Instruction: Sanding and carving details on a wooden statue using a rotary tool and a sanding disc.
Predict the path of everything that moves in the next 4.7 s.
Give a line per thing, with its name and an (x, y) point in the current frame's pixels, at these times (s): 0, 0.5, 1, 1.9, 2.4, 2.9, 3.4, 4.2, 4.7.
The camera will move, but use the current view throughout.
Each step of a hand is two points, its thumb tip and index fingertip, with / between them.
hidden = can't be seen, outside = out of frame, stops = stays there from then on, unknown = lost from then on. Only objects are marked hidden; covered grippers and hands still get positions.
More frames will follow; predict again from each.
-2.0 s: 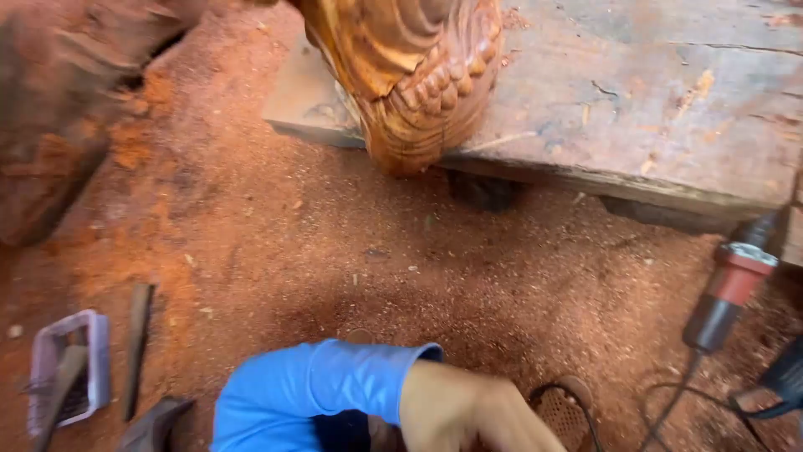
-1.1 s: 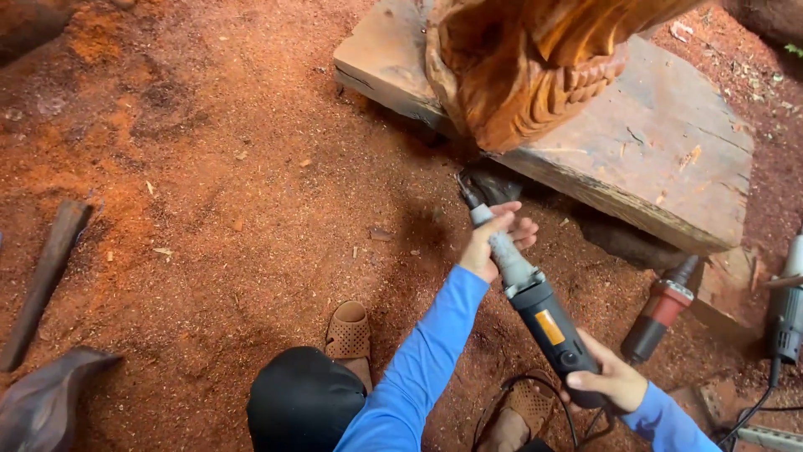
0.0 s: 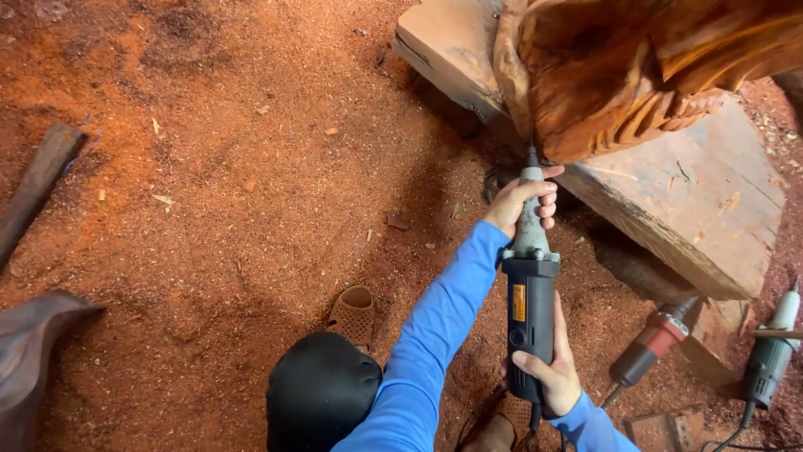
black and grey rotary grinder with orange label: (531, 276) (532, 275) (530, 275) (533, 276) (559, 298) (603, 283) (608, 287) (615, 289) (614, 290)
left hand: (553, 188)/(565, 170) (554, 186)/(564, 171) (549, 191)/(566, 171) (550, 191)/(568, 171) (561, 214)/(571, 202) (589, 213)/(592, 203) (593, 216)/(588, 221) stops
right hand: (516, 353)/(558, 291) (519, 353)/(560, 289) (515, 349)/(557, 288) (518, 351)/(560, 289) (560, 381)/(584, 306) (610, 361)/(623, 302) (616, 365)/(627, 306) stops

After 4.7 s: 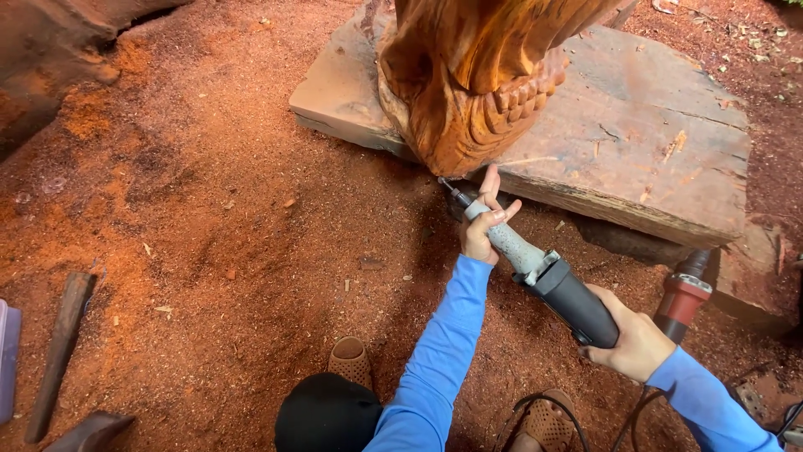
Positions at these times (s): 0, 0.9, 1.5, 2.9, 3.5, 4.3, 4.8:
black and grey rotary grinder with orange label: (550, 276) (555, 277) (580, 268) (578, 237) (579, 237) (581, 238) (574, 239)
left hand: (500, 212)/(496, 219) (509, 213)/(509, 213) (525, 210)/(527, 191) (513, 191)/(519, 195) (511, 193)/(516, 195) (515, 193)/(516, 194) (510, 198)/(508, 199)
right hand: (587, 353)/(584, 286) (588, 357)/(589, 290) (644, 344)/(635, 279) (653, 304)/(636, 236) (654, 305)/(637, 236) (651, 307)/(635, 240) (645, 308)/(630, 239)

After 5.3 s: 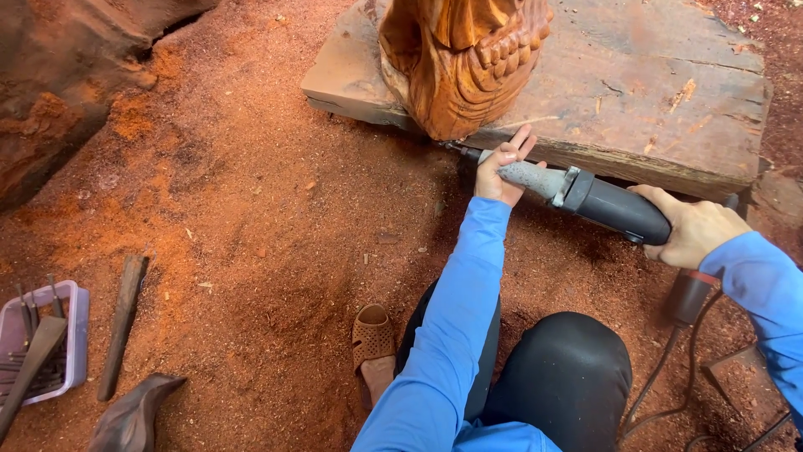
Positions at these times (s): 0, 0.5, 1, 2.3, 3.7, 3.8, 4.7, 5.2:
right hand: (648, 254)/(632, 190) (642, 251)/(625, 189) (638, 254)/(622, 192) (642, 270)/(633, 206) (644, 272)/(632, 208) (642, 272)/(630, 208) stops

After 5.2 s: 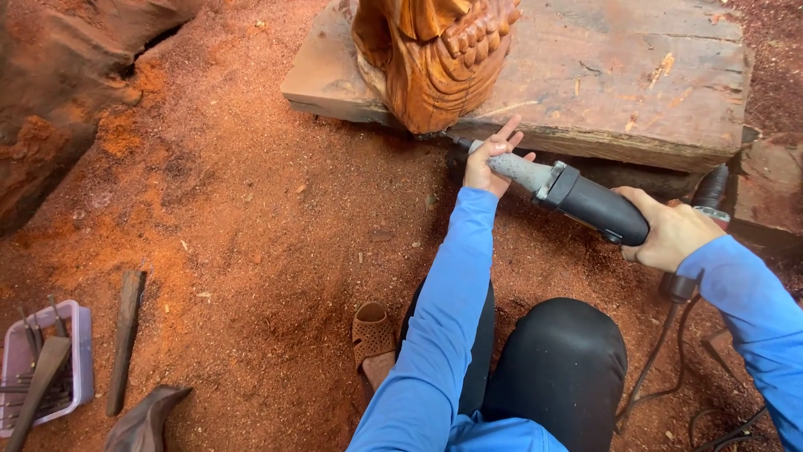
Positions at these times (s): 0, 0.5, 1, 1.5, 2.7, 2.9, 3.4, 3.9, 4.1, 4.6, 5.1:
black and grey rotary grinder with orange label: (562, 187) (564, 186) (560, 191) (532, 211) (536, 210) (533, 208) (530, 207) (530, 209) (530, 208) (534, 211) (533, 203)
left hand: (504, 145)/(507, 146) (506, 144)/(508, 143) (504, 145)/(508, 145) (493, 149)/(485, 156) (503, 147)/(510, 138) (503, 143)/(497, 149) (504, 143)/(502, 144) (498, 144)/(509, 131) (498, 144)/(507, 134) (497, 147)/(490, 154) (502, 139)/(497, 141)
right hand: (626, 255)/(612, 191) (624, 255)/(612, 193) (622, 263)/(613, 198) (578, 301)/(567, 227) (574, 301)/(572, 225) (569, 297)/(569, 223) (562, 300)/(564, 229) (565, 299)/(565, 226) (565, 299)/(564, 226) (573, 300)/(570, 230) (563, 292)/(566, 220)

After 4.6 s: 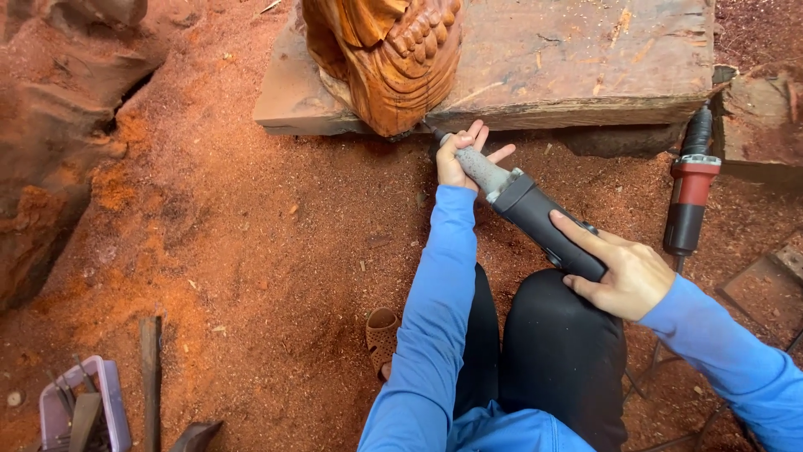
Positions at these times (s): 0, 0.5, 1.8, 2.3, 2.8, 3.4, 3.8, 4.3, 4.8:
black and grey rotary grinder with orange label: (517, 197) (515, 189) (516, 195) (514, 191) (514, 197) (509, 196) (525, 199) (537, 224) (474, 203)
left hand: (472, 138)/(466, 146) (476, 129)/(472, 132) (472, 133)/(470, 138) (471, 133)/(478, 122) (470, 140)/(466, 144) (467, 138)/(463, 145) (482, 137)/(479, 141) (500, 127)/(500, 116) (452, 93)/(441, 78)
right hand: (569, 281)/(555, 210) (557, 274)/(549, 201) (565, 281)/(557, 211) (559, 276)/(547, 204) (566, 281)/(550, 212) (562, 278)/(543, 208) (573, 288)/(564, 212) (572, 322)/(589, 247) (494, 303)/(518, 230)

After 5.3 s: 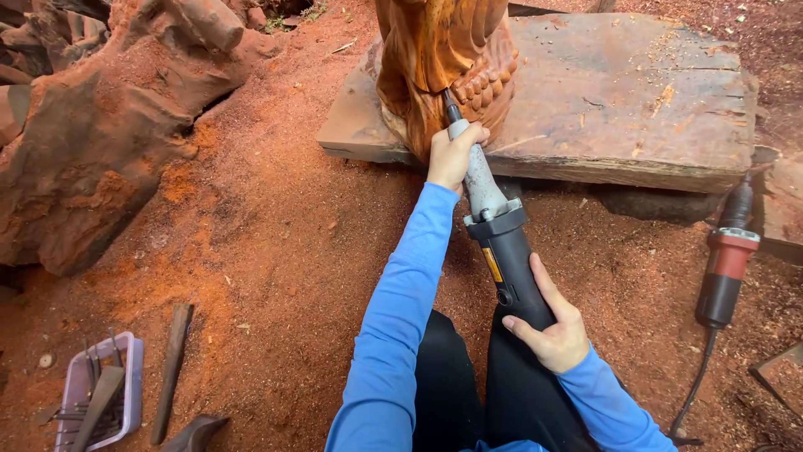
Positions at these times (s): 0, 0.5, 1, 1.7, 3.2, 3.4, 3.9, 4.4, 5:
black and grey rotary grinder with orange label: (497, 229) (498, 230) (499, 235) (501, 239) (501, 239) (501, 243) (499, 240) (500, 240) (508, 253)
left hand: (485, 132)/(479, 140) (487, 136)/(482, 131) (490, 139)/(484, 127) (492, 144)/(487, 130) (493, 144)/(487, 131) (493, 148)/(484, 128) (491, 144)/(484, 128) (493, 145)/(491, 140) (504, 159)/(491, 140)
right hand: (507, 322)/(535, 257) (506, 323)/(536, 259) (508, 327)/(538, 262) (509, 333)/(540, 268) (509, 335)/(540, 269) (509, 337)/(541, 272) (506, 336)/(539, 269) (506, 337)/(539, 271) (513, 350)/(548, 285)

